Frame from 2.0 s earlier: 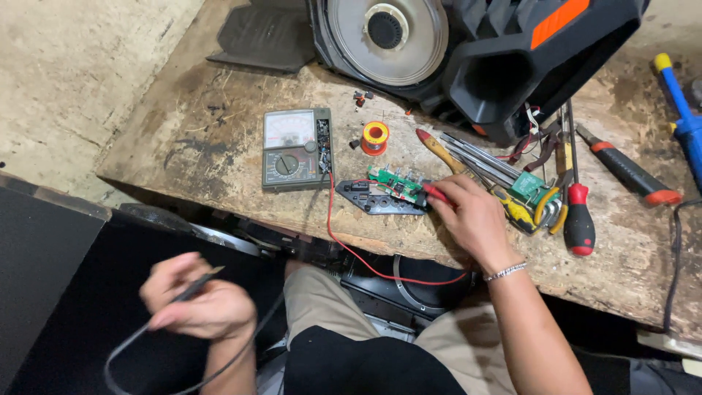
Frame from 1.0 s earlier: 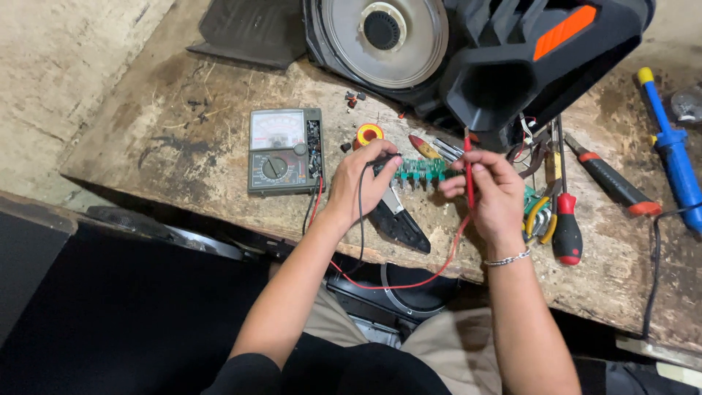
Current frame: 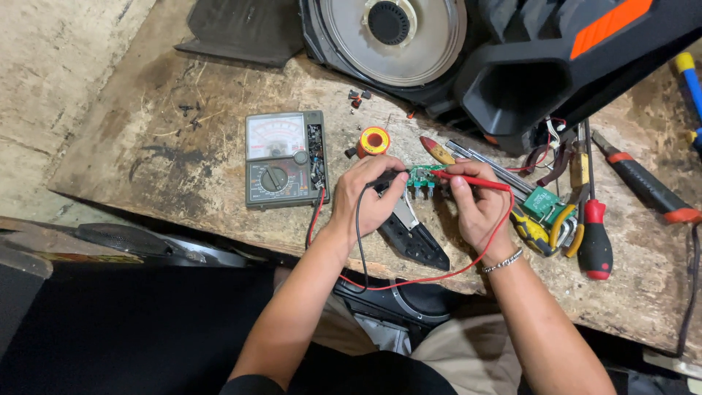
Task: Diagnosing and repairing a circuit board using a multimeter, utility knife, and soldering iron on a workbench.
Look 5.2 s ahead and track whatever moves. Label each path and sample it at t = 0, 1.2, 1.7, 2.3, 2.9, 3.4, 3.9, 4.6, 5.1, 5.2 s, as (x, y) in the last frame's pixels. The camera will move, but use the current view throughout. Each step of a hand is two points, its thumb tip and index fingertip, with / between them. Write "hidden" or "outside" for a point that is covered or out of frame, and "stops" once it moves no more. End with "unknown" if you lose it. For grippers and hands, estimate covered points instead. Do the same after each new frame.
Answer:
green circuit board: (417, 177) (420, 175) (421, 175) (420, 174) (421, 174) (421, 175) (425, 182) (441, 189) (441, 172) (437, 168)
red multimeter probe: (472, 181) (462, 184) (463, 186) (463, 185) (463, 185) (461, 185) (474, 183) (465, 234) stops
black multimeter probe: (383, 179) (388, 184) (389, 184) (389, 183) (389, 182) (389, 182) (387, 181) (458, 275) hidden hidden
small wooden-handled brush: (438, 150) (438, 150) (438, 150) (438, 150) (438, 150) (438, 150) (438, 150) (438, 150) (438, 150) (461, 168)
left hand: (404, 174)/(403, 170) (407, 182)/(406, 180) (406, 182)/(406, 178) (408, 182)/(407, 178) (408, 181)/(407, 177) (408, 180)/(407, 177) (409, 178)/(408, 175) (432, 224)/(461, 210) (414, 172)/(417, 157) (412, 170)/(415, 154)
right hand: (458, 177)/(450, 170) (446, 181)/(441, 178) (444, 182)/(440, 178) (446, 182)/(441, 178) (445, 182)/(441, 179) (442, 181)/(438, 179) (461, 177)/(454, 173) (533, 196)/(518, 176) (533, 185)/(529, 171) (485, 189)/(486, 178)

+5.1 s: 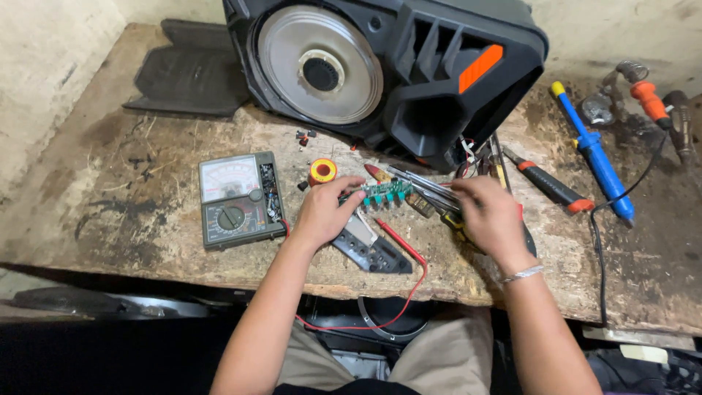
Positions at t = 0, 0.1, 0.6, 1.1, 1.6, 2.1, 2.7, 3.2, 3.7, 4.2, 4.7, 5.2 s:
green circuit board: (383, 192) (379, 189) (376, 189) (377, 191) (361, 194) (356, 202) (380, 190) (378, 199) (377, 195) (377, 212) (382, 206) (376, 217)
small wooden-handled brush: (399, 189) (401, 188) (425, 177) (360, 184) (385, 176) (375, 197) (483, 165) (490, 156) stops
orange soldering iron: (648, 99) (648, 99) (648, 99) (648, 99) (648, 99) (648, 99) (648, 99) (648, 99) (632, 131) (616, 163) (600, 193) (604, 193)
left hand: (360, 195)/(361, 182) (359, 194)/(359, 179) (354, 191)/(357, 184) (355, 195)/(359, 185) (355, 187)/(359, 182) (356, 187)/(360, 181) (358, 189)/(362, 183) (362, 193)/(362, 189) (359, 189)/(358, 187) (362, 193)/(360, 197) (367, 193)/(355, 191) (352, 179)/(327, 146)
right hand: (461, 194)/(455, 184) (424, 203)/(423, 194) (446, 180)/(451, 184) (366, 187)/(369, 171) (370, 182)/(373, 175) (371, 187)/(372, 188) (453, 160)/(441, 157) (532, 171)/(543, 156) (641, 122)/(637, 102) (634, 201)/(623, 178) (605, 197)/(613, 181) (614, 198)/(606, 175)

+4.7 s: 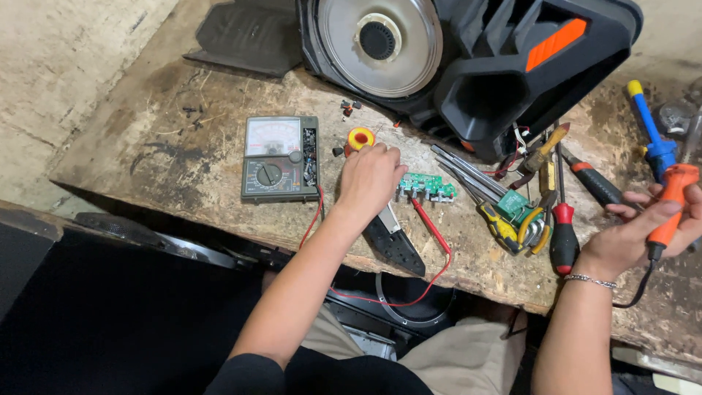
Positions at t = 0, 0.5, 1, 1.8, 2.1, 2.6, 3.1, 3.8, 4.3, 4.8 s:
orange soldering iron: (672, 197) (676, 200) (687, 382) (509, 281) (596, 259) (564, 237) (510, 272) (502, 271) stops
orange and yellow solder spool: (360, 140) (360, 140) (358, 155) (414, 287) (397, 227) (404, 201) (407, 212) (415, 211) stops
left hand: (407, 169)/(395, 166) (395, 152)/(374, 114) (357, 139)/(366, 137) (431, 274)/(429, 279) (418, 222)/(404, 224) (417, 196)/(407, 199) (417, 206)/(404, 214) (422, 207)/(412, 214) stops
right hand: (675, 205)/(687, 189) (685, 208)/(679, 183) (688, 373)/outside (488, 290)/(493, 289) (606, 270)/(615, 254) (572, 242)/(578, 237) (513, 281)/(523, 281) (496, 273)/(507, 273) (495, 273)/(504, 270) (492, 273)/(501, 269)

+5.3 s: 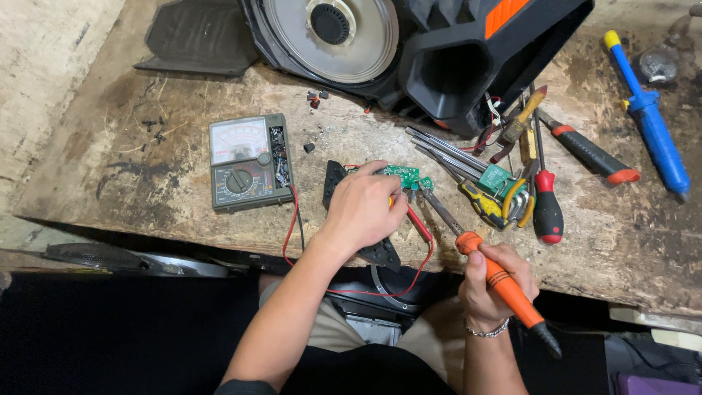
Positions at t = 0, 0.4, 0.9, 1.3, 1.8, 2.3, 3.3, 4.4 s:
right hand: (478, 254)/(487, 250) (484, 253)/(493, 249) (481, 252)/(492, 248) (477, 255)/(488, 251) (480, 261)/(489, 254) (473, 257)/(483, 252) (485, 253)/(492, 251) (463, 258)/(472, 255)

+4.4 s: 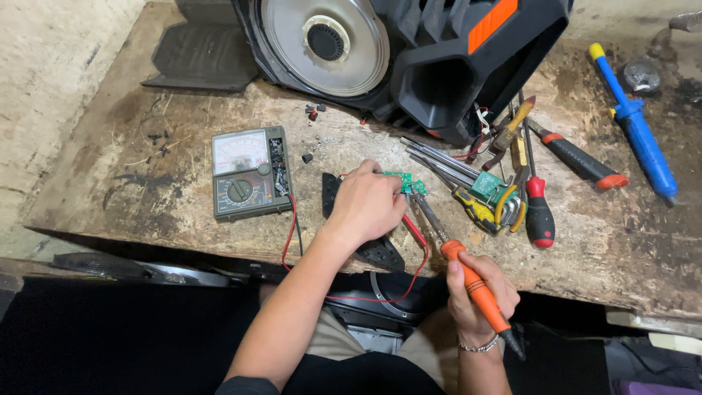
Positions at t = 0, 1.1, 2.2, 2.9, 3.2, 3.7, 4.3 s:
orange soldering iron: (461, 261) (467, 260) (467, 260) (469, 259) (468, 257) (465, 255) (493, 265)
right hand: (455, 261)/(463, 258) (467, 260)/(475, 255) (464, 259)/(473, 254) (467, 259)/(475, 252) (464, 256)/(473, 251) (463, 255)/(470, 248) (491, 271)/(502, 262)

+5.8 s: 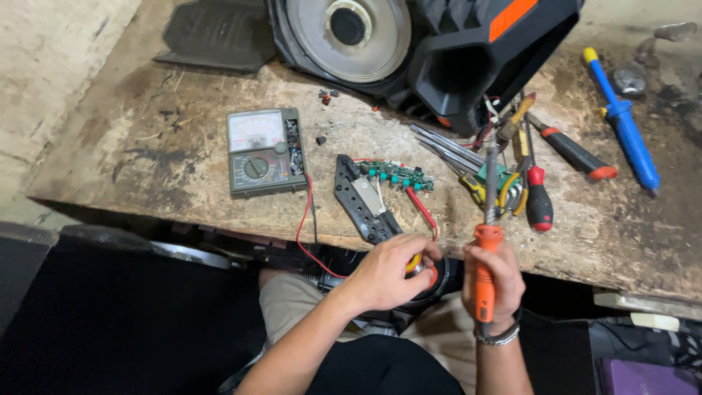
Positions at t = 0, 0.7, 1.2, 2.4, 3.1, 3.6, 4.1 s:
green circuit board: (396, 174) (406, 167) (387, 142) (405, 192) (423, 197) stops
black plastic control panel: (363, 204) (379, 224) (381, 222) (433, 191) (437, 176) stops
orange soldering iron: (487, 247) (507, 265) (434, 249) (457, 235) (492, 237) (485, 269) (458, 250)
orange and yellow solder spool: (420, 268) (387, 209) (367, 174) (385, 233) (377, 220) (371, 211) (398, 273)
left hand: (427, 272)/(435, 261) (382, 177)/(386, 175) (381, 154)/(380, 156) (385, 208)/(383, 206) (390, 206)/(394, 193) (379, 205)/(382, 205) (416, 270)/(414, 264)
right hand: (468, 254)/(475, 251) (490, 285)/(496, 266) (389, 270)/(422, 249) (414, 247)/(447, 231) (459, 253)/(481, 236) (483, 290)/(493, 266) (447, 254)/(448, 251)

